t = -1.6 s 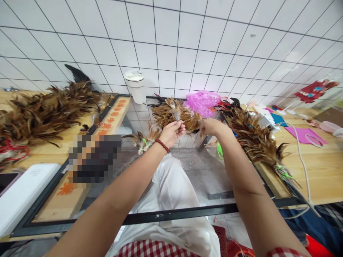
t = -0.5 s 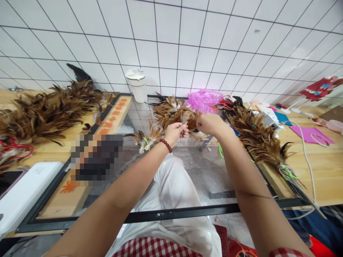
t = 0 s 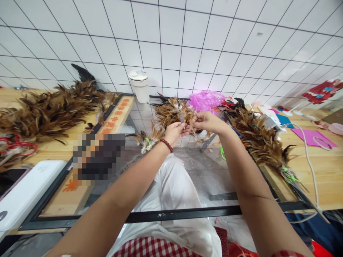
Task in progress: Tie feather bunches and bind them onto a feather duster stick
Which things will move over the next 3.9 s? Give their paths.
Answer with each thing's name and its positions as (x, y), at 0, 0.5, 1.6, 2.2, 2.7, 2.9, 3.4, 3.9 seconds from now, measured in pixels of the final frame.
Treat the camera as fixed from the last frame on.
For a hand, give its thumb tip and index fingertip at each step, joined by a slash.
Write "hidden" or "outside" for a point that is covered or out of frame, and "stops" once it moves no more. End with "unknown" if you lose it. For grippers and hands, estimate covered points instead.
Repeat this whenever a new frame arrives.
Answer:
right hand: (193, 126)/(192, 127) (189, 121)/(191, 120) (196, 135)/(196, 136) (186, 122)/(188, 123) (193, 135)/(188, 130) (203, 141)/(200, 136) (189, 121)/(191, 122) (187, 121)/(189, 120)

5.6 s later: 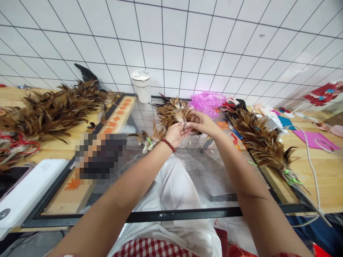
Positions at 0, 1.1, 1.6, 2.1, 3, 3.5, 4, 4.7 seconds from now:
small bunch of brown feathers: (182, 116) (180, 117) (193, 118) (183, 116) (189, 118) (187, 117) (190, 117) (185, 117)
left hand: (185, 123)/(187, 123) (185, 124)/(187, 124) (195, 128)/(196, 130) (187, 124)/(189, 125) (191, 127)/(192, 128) (188, 126)/(189, 128) (193, 128)/(194, 129) (190, 125)/(192, 125)
right hand: (186, 124)/(187, 115) (187, 130)/(184, 114) (190, 124)/(193, 126) (188, 132)/(187, 115) (188, 125)/(190, 124) (193, 115)/(195, 116) (190, 122)/(190, 125) (187, 127)/(189, 121)

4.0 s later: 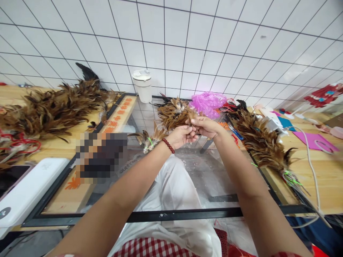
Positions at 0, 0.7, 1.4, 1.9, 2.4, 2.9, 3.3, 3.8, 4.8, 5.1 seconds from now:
small bunch of brown feathers: (191, 117) (186, 117) (182, 116) (186, 117) (194, 118) (184, 116) (192, 121) (184, 119) stops
left hand: (194, 128)/(195, 130) (192, 125)/(193, 125) (187, 122)/(189, 124) (189, 125)/(191, 128) (194, 126)/(195, 131) (186, 124)/(187, 125) (192, 127)/(192, 130) (185, 125)/(186, 128) stops
right hand: (192, 122)/(192, 125) (188, 127)/(190, 121) (187, 129)/(185, 115) (189, 120)/(189, 126) (187, 126)/(192, 126) (216, 126)/(214, 127) (209, 132)/(208, 133) (200, 137)/(194, 134) unknown

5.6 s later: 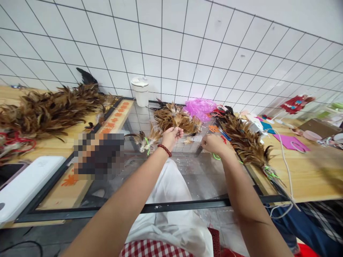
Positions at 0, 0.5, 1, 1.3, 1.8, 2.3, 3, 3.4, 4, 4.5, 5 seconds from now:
small bunch of brown feathers: (178, 122) (191, 126) (187, 125) (183, 124) (188, 127) (177, 119) (190, 128) (181, 124) (182, 124) (188, 128) (181, 121)
left hand: (179, 127)/(180, 130) (189, 134)/(189, 138) (185, 131)/(186, 134) (184, 129)/(185, 132) (189, 134)/(191, 137) (180, 126)/(180, 129) (187, 135)/(187, 141) (178, 130)/(180, 135) (181, 131)/(183, 134) (185, 135)/(185, 141) (181, 130)/(183, 132)
right hand: (204, 144)/(203, 145) (191, 138)/(192, 137) (211, 135)/(208, 131) (207, 136)/(205, 137) (190, 135)/(192, 135) (191, 139)/(189, 136) (190, 138)/(189, 139) (194, 137)/(191, 137) (193, 137)/(192, 139) (193, 137)/(192, 138) (190, 140)/(189, 137)

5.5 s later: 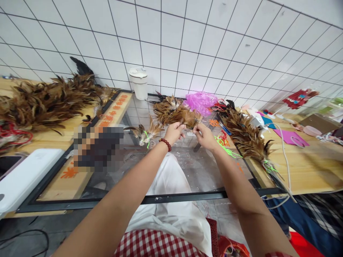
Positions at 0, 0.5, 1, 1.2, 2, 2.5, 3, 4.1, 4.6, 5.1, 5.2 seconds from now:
small bunch of brown feathers: (187, 119) (189, 120) (193, 122) (191, 121) (190, 122) (188, 122) (197, 123) (196, 124) (179, 117) (174, 116) (174, 115)
left hand: (184, 126)/(185, 128) (187, 128)/(188, 131) (189, 131)/(189, 135) (188, 130)/(188, 134) (190, 130)/(190, 132) (189, 129)/(191, 131) (196, 134)/(195, 138) (193, 136)/(193, 139) (183, 124)/(184, 127) (176, 123)/(179, 125) (176, 122)/(179, 125)
right hand: (196, 132)/(194, 133) (189, 132)/(189, 129) (190, 131)/(189, 133) (192, 130)/(192, 129) (187, 132)/(191, 125) (188, 134)/(192, 119) (194, 130)/(193, 133) (191, 130)/(192, 133) (194, 126)/(193, 121) (191, 132)/(189, 126) (199, 128)/(196, 124)

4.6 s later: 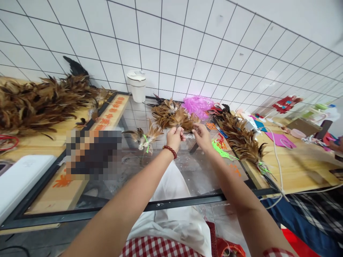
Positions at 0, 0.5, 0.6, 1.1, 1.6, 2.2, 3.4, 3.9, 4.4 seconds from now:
small bunch of brown feathers: (180, 121) (174, 119) (174, 119) (173, 119) (174, 118) (178, 119) (189, 122) (191, 123) (192, 124)
left hand: (183, 127)/(184, 130) (176, 126)/(179, 128) (177, 126)/(179, 129) (177, 125)/(179, 128) (177, 126)/(179, 128) (181, 125)/(182, 129) (188, 128)/(189, 132) (191, 130)/(191, 134) (192, 130)/(191, 135)
right hand: (193, 129)/(192, 124) (191, 135)/(188, 129) (198, 131)/(195, 127) (195, 126)/(194, 125) (200, 131)/(200, 132) (197, 129)/(198, 131) (191, 128)/(193, 134) stops

